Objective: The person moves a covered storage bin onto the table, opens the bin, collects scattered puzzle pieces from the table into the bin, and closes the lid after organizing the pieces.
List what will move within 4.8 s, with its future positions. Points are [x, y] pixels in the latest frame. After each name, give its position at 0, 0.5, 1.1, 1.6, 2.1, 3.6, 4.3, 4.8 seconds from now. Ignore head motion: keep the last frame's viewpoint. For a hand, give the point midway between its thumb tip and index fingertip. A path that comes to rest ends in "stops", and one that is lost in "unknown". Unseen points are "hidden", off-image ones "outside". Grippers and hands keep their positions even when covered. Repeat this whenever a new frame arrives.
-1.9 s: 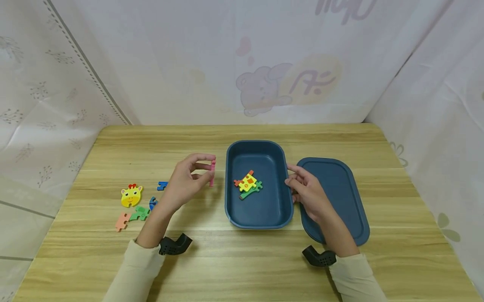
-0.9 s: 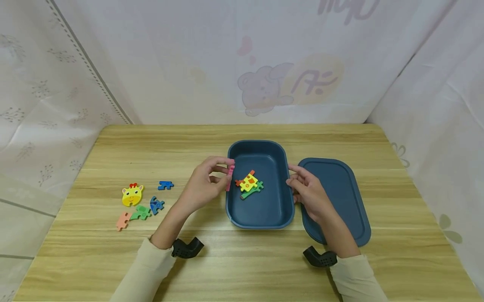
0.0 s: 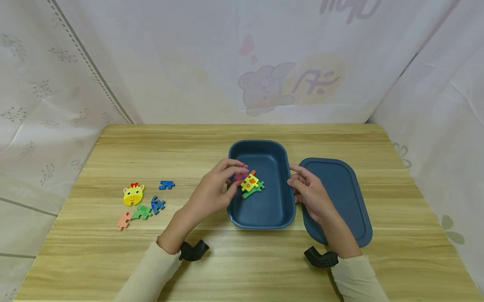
long pink puzzle piece: [241, 175] [245, 172] [242, 209] stops
left hand: [252, 179] [256, 179] [256, 178] [249, 176] [242, 180] [214, 177] [196, 183] [187, 187]

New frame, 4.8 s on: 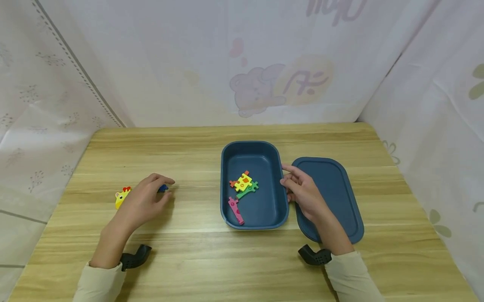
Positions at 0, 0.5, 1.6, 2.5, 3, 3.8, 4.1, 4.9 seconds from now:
small bright blue puzzle piece: [163, 188] [162, 189] [158, 189] [156, 188] [161, 185] [171, 178] [175, 175] [184, 172]
left hand: [180, 190] [176, 194] [170, 190] [169, 189] [173, 187] [181, 180] [185, 177] [193, 174]

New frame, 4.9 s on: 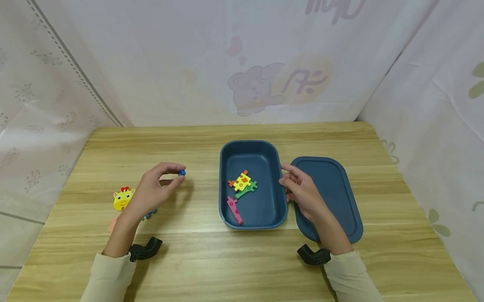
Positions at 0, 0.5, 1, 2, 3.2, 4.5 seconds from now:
small bright blue puzzle piece: [181, 172] [187, 169] [191, 166] [202, 158] [208, 157] [224, 168]
left hand: [191, 174] [197, 170] [201, 167] [212, 159] [218, 158] [237, 170]

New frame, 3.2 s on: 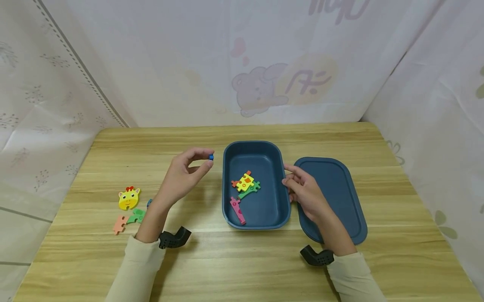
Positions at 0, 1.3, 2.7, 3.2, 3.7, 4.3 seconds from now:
small bright blue puzzle piece: [211, 157] [227, 168] [239, 201] stops
left hand: [221, 159] [240, 170] [245, 176] [241, 178] [227, 180] [197, 191]

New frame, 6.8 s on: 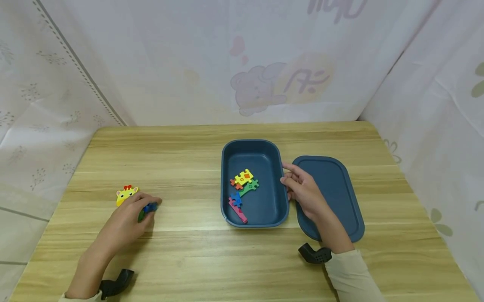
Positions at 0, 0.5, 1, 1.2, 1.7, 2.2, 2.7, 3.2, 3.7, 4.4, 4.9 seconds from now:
dark teal-blue puzzle piece: [150, 208] [149, 206] [149, 200] [151, 196] [161, 187] [171, 175] [180, 168] [184, 165] [193, 161] [202, 162] [211, 163]
left hand: [164, 208] [163, 207] [163, 201] [164, 197] [173, 188] [183, 177] [191, 172] [196, 168] [205, 165] [214, 164] [221, 165]

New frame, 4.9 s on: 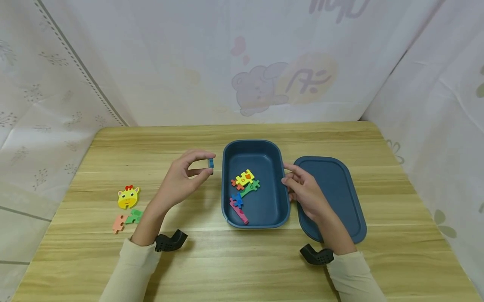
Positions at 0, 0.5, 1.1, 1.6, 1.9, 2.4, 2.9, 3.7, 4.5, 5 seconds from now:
dark teal-blue puzzle piece: [211, 164] [218, 166] [224, 168] [228, 174] [232, 179] [233, 191] stops
left hand: [222, 165] [228, 167] [235, 171] [241, 177] [243, 180] [246, 180] [241, 178] [225, 172] [203, 178] [177, 182]

